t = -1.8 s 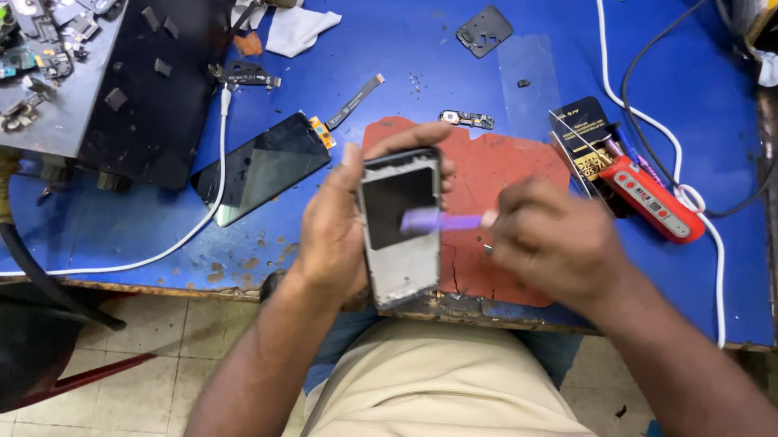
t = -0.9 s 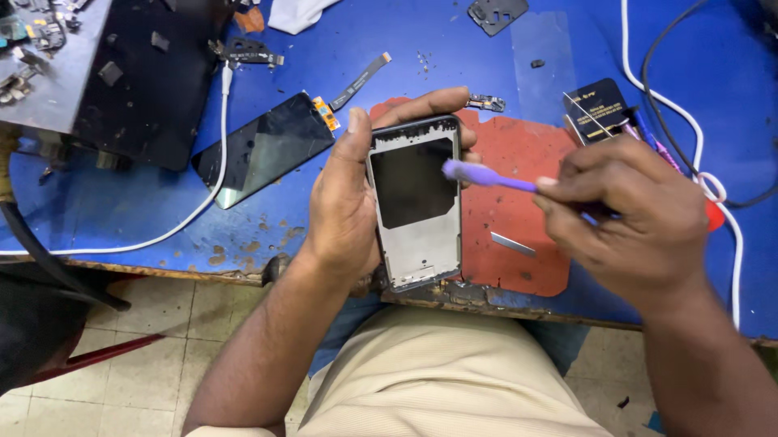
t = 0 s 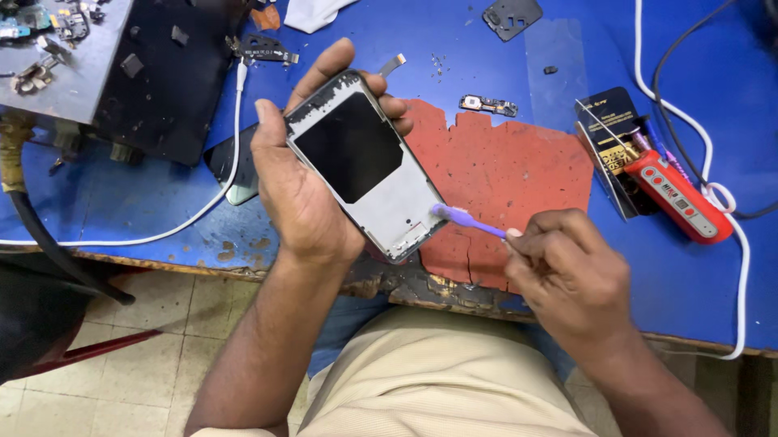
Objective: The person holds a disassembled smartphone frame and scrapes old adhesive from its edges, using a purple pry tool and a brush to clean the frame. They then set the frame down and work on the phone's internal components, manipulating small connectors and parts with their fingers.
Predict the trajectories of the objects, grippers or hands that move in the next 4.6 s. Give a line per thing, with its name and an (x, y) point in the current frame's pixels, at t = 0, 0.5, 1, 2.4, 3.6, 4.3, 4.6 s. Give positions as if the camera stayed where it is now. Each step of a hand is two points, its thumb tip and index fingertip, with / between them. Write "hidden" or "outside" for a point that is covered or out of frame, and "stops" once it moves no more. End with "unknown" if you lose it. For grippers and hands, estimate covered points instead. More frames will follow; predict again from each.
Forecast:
smartphone frame: (366, 168) (442, 210) (419, 180) (439, 220) (426, 202) (369, 182) (389, 187)
purple brush: (480, 226) (491, 143) (491, 191) (497, 168) (434, 236) (503, 235) (482, 231)
left hand: (251, 101)/(347, 59) (347, 152)/(444, 101) (328, 129)/(410, 75) (348, 161)/(449, 104) (343, 128)/(442, 107) (259, 87)/(350, 61) (284, 93)/(380, 73)
right hand: (507, 244)/(523, 244) (513, 180)/(534, 181) (508, 220)/(520, 216) (519, 206)/(540, 204) (455, 263)/(464, 259) (521, 259)/(538, 260) (501, 251)/(521, 253)

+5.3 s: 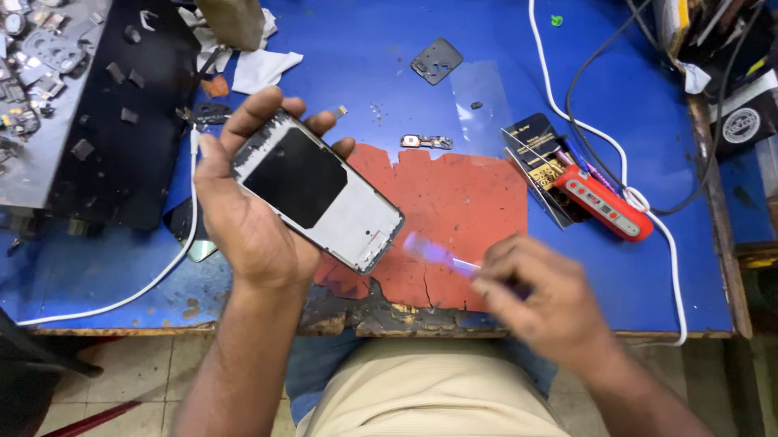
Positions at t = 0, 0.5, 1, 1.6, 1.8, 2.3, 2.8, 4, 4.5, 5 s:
smartphone frame: (316, 192) (413, 144) (398, 78) (428, 47) (427, 47) (444, 64) (440, 68) (422, 81) (409, 75) (423, 92)
purple brush: (452, 262) (530, 206) hidden hidden hidden hidden hidden (505, 123) stops
small metal blade: (467, 263) (467, 263) (467, 263) (467, 263) (467, 263) (467, 263) (467, 263) hidden (469, 275) (473, 217)
left hand: (197, 135)/(274, 104) (321, 21)/(425, 23) outside (419, 49)/(427, 37) (417, 46)/(426, 31) (433, 60)/(444, 51) (430, 44)/(436, 29) (426, 49)/(428, 30) (413, 47)/(414, 21) (426, 59)/(430, 38)
right hand: (484, 286)/(493, 281) (515, 215)/(524, 171) (447, 142)/(418, 138) (471, 101)/(444, 85) (476, 85)/(458, 75) (478, 79)/(467, 67) (472, 83)/(461, 72) (493, 173)/(498, 161) (493, 158)/(486, 153) (494, 194)/(495, 185)

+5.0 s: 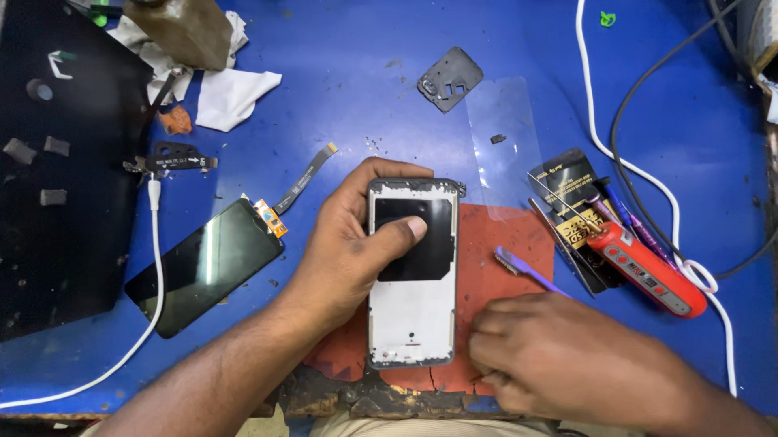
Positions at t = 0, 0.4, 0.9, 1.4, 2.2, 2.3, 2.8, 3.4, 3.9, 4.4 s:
smartphone frame: (412, 272) (434, 311) (438, 301) (438, 303) (439, 303) (438, 303) (443, 303) (445, 306) stops
small metal blade: (482, 296) (488, 243) (483, 244) (482, 245) (483, 243) (482, 242) (476, 246) (476, 251) (480, 243) (482, 242)
left hand: (418, 224)/(426, 184) (449, 265)/(459, 222) (449, 259)/(459, 220) (450, 263)/(459, 223) (452, 262)/(462, 224) (451, 262)/(459, 224) (455, 263)/(464, 227) (456, 272)/(466, 235) (455, 265)/(461, 227) (458, 263)/(464, 226)
right hand: (504, 385)/(506, 368) (497, 251)/(502, 232) (497, 236)/(495, 217) (491, 237)/(492, 220) (497, 234)/(499, 219) (497, 236)/(499, 222) (492, 237)/(493, 223) (502, 244)/(495, 231) (499, 239)/(497, 220) (500, 237)/(499, 218)

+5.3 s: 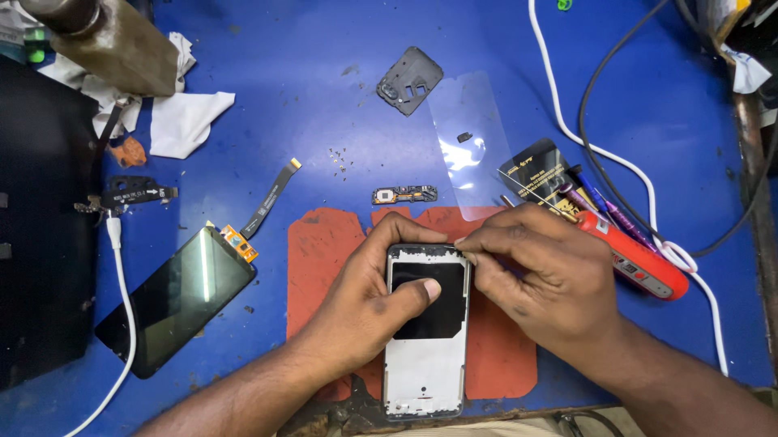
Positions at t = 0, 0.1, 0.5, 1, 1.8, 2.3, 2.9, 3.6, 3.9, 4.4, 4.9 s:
smartphone frame: (427, 330) (427, 332) (426, 332) (427, 332) (447, 313) (437, 297) (438, 296) (441, 297) (442, 296) (452, 309) (443, 343)
small metal blade: (459, 249) (460, 250) (456, 252) (459, 252) (438, 250) (423, 250) (434, 237) (437, 239) (439, 242) (460, 215) (444, 243)
left hand: (434, 286)/(437, 247) (435, 290)/(439, 250) (435, 291)/(438, 250) (435, 293)/(440, 250) (436, 283)/(421, 236) (431, 277)/(433, 219) (432, 276)/(434, 220) (435, 277)/(437, 220) (435, 278)/(437, 222) (435, 284)/(440, 220) (438, 306)/(447, 222)
right hand: (477, 258)/(469, 240) (478, 257)/(471, 239) (472, 258)/(467, 242) (476, 257)/(471, 244) (455, 261)/(454, 247) (439, 256)/(443, 243) (448, 246)/(454, 241) (452, 245)/(459, 240) (454, 252)/(459, 244) (468, 231)/(477, 215) (448, 276)/(444, 253)

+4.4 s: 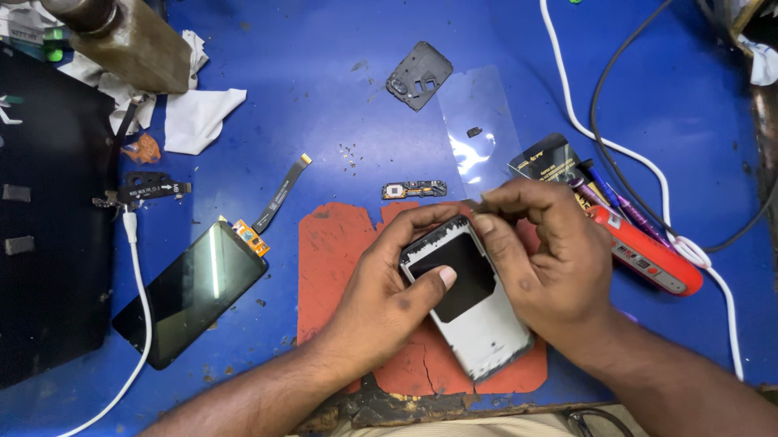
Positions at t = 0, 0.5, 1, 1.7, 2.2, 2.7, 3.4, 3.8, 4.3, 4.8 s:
smartphone frame: (466, 299) (456, 332) (457, 316) (460, 293) (458, 297) (456, 298) (462, 302) (461, 303) (466, 307) (448, 304)
small metal blade: (474, 205) (458, 232) (493, 204) (506, 204) (451, 237) (447, 239) (454, 242) (449, 247) (461, 240) (440, 260)
left hand: (449, 273)/(454, 210) (452, 295)/(461, 212) (442, 286)/(458, 221) (437, 270)/(442, 215) (443, 282)/(443, 217) (444, 286)/(448, 217) (452, 290)/(454, 223) (447, 287)/(453, 222) (455, 296)/(456, 226) (444, 293)/(439, 238)
right hand: (482, 220)/(492, 205) (462, 265)/(459, 242) (505, 202)/(507, 193) (524, 208)/(529, 190) (469, 247)/(469, 232) (462, 250)/(464, 234) (469, 248)/(473, 238) (462, 255)/(468, 241) (477, 246)/(490, 243) (457, 267)/(461, 255)

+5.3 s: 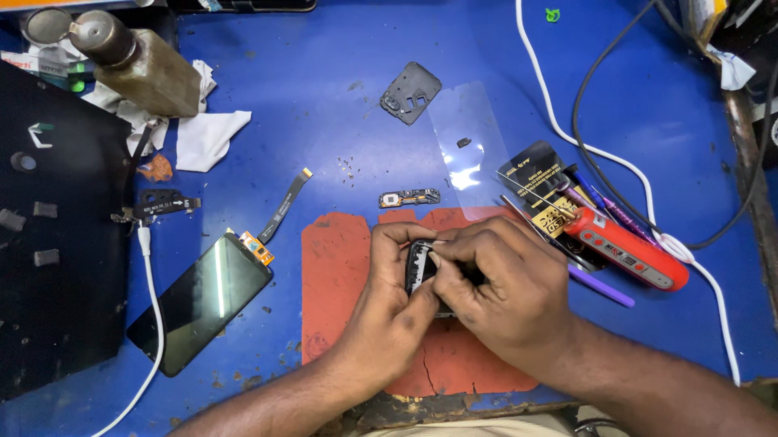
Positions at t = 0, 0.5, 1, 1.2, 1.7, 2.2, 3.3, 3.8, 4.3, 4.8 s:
smartphone frame: (425, 277) (425, 274) (446, 246) (447, 247) (460, 244) (458, 245) (485, 247) (475, 235) (468, 253) (476, 259)
small metal blade: (430, 249) (447, 251) (518, 186) (528, 181) (526, 179) (503, 190) hidden hidden (531, 179) (538, 179)
left hand: (437, 285)/(428, 238) (433, 284)/(428, 238) (409, 277)/(376, 237) (413, 281)/(378, 242) (437, 288)/(424, 204) (450, 303)/(447, 222) (474, 314)/(477, 223) (454, 316)/(453, 215) (448, 328)/(451, 227) (450, 329)/(458, 234)
right hand: (441, 257)/(457, 254) (447, 261)/(469, 262) (524, 193)/(545, 201) (534, 190)/(551, 198) (525, 189)/(537, 185) (506, 202)/(521, 192) (438, 307)/(440, 292) (473, 255)/(482, 247) (540, 185)/(553, 187) (537, 190)/(553, 198)

